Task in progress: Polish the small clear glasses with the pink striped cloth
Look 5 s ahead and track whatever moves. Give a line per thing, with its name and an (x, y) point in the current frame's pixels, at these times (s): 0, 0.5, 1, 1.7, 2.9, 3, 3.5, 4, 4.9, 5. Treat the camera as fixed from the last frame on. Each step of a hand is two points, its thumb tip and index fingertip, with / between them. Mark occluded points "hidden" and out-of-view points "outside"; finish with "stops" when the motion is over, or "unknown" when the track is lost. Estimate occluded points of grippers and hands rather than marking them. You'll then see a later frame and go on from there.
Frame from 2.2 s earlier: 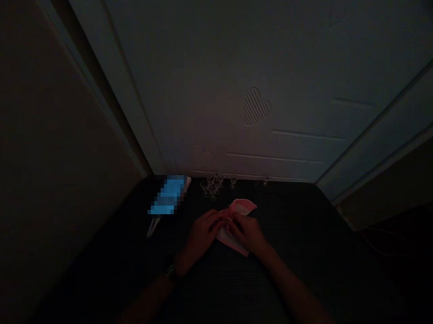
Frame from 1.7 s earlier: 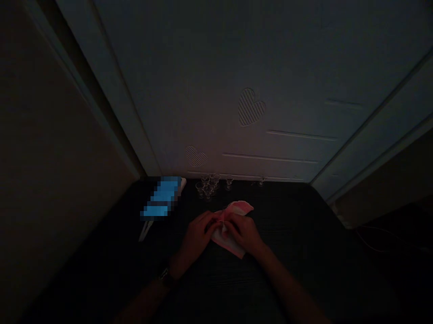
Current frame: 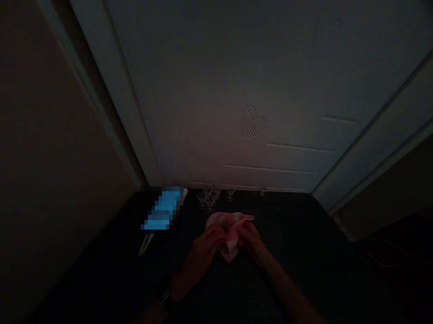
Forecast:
left hand: (220, 240)/(228, 240) (222, 240)/(230, 233) (222, 241)/(227, 232) (218, 234)/(225, 231) (224, 244)/(233, 244) (225, 245)/(234, 245) (222, 243)/(227, 236) (219, 238)/(221, 235) (220, 238)/(226, 227) (219, 237)/(223, 231)
right hand: (237, 227)/(236, 229) (232, 229)/(233, 228) (226, 236)/(227, 225) (240, 221)/(237, 231) (238, 224)/(237, 226) (237, 225)/(236, 228) (235, 230)/(230, 238) (226, 242)/(228, 229) (227, 239)/(227, 233) (228, 238)/(227, 233)

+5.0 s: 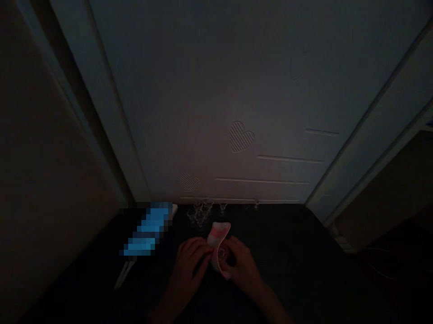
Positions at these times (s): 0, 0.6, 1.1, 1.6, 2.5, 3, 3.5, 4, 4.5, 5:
pink striped cloth: (219, 245) (216, 246) (217, 251) (214, 254) (218, 253) (218, 258) (218, 258) (220, 258) (220, 253) (222, 253)
small clear glass: (223, 255) (223, 252) (223, 252) (218, 250) (222, 254) (226, 253) (226, 248) (228, 246) (230, 244) (233, 245)
left hand: (210, 259)/(214, 252) (209, 258)/(213, 241) (219, 267)/(222, 247) (217, 264)/(218, 249) (221, 265)/(223, 251) (220, 269)/(222, 247) (221, 269)/(223, 253) (222, 269)/(223, 250) (216, 265)/(221, 244) (215, 263)/(220, 251)
right hand: (219, 260)/(219, 253) (219, 258)/(220, 250) (219, 258)/(220, 251) (217, 263)/(218, 245) (224, 257)/(220, 257) (231, 249)/(229, 253) (231, 247)/(228, 247) (230, 245)/(236, 232) (231, 243)/(236, 230) (235, 241)/(241, 228)

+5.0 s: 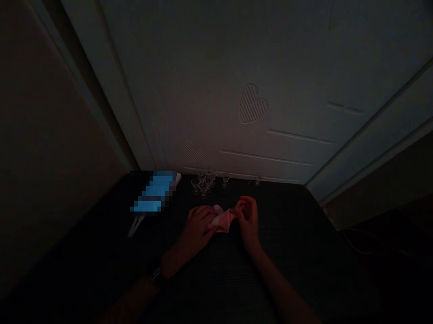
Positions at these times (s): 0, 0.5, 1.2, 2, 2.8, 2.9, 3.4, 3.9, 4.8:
pink striped cloth: (222, 219) (222, 218) (218, 229) (217, 226) (215, 219) (215, 219) (214, 219) (211, 218) (208, 226)
small clear glass: (233, 212) (234, 215) (228, 222) (226, 224) (229, 211) (230, 211) (229, 214) (225, 218) (219, 219)
left hand: (216, 226)/(220, 217) (211, 225)/(220, 220) (224, 240)/(226, 221) (220, 234)/(225, 222) (218, 227)/(219, 212) (217, 226)/(219, 212) (214, 224)/(217, 210) (209, 220)/(211, 218) (213, 223)/(214, 214)
right hand: (235, 209)/(242, 199) (238, 206)/(237, 211) (229, 219)/(229, 217) (228, 216)/(229, 217) (232, 213)/(232, 203) (233, 211)/(233, 203) (231, 213)/(233, 209) (224, 225)/(230, 215) (217, 232)/(221, 209)

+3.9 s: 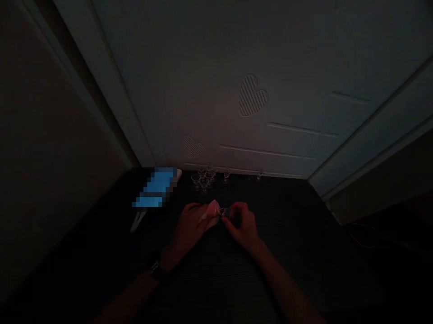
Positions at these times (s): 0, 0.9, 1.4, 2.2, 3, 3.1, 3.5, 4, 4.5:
pink striped cloth: (212, 213) (208, 221) (208, 224) (229, 213) (238, 202) (239, 201) (229, 204) stops
small clear glass: (225, 213) (218, 215) (211, 213) (205, 213) (210, 208) (210, 207) (211, 210) (212, 210) (214, 213)
left hand: (209, 215)/(212, 213) (213, 218)/(215, 210) (213, 214)/(215, 203) (214, 213)/(213, 208) (213, 212)/(215, 204) (213, 212)/(215, 203) (214, 213)/(218, 205) (214, 213)/(215, 205) (217, 217)/(219, 208)
right hand: (224, 220)/(230, 210) (217, 227)/(221, 204) (216, 224)/(215, 217) (246, 198)/(244, 202) (229, 212)/(223, 205) (232, 207)/(227, 205) stops

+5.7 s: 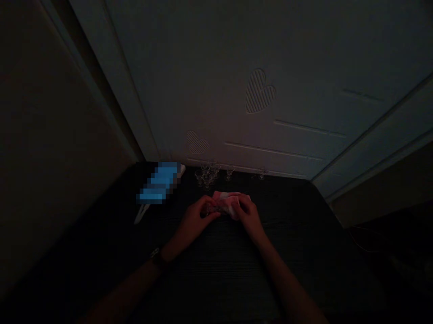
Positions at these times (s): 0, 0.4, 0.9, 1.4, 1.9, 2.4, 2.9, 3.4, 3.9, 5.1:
small clear glass: (212, 209) (214, 211) (217, 209) (220, 212) (220, 213) (219, 213) (220, 214) (220, 212) stops
right hand: (234, 202)/(228, 201) (231, 203)/(225, 203) (233, 202)/(227, 202) (241, 200)/(235, 203) (228, 213)/(220, 205) (230, 212)/(220, 204) (230, 212)/(220, 204) (230, 213)/(221, 204) (232, 212)/(223, 203) (233, 209)/(227, 206)

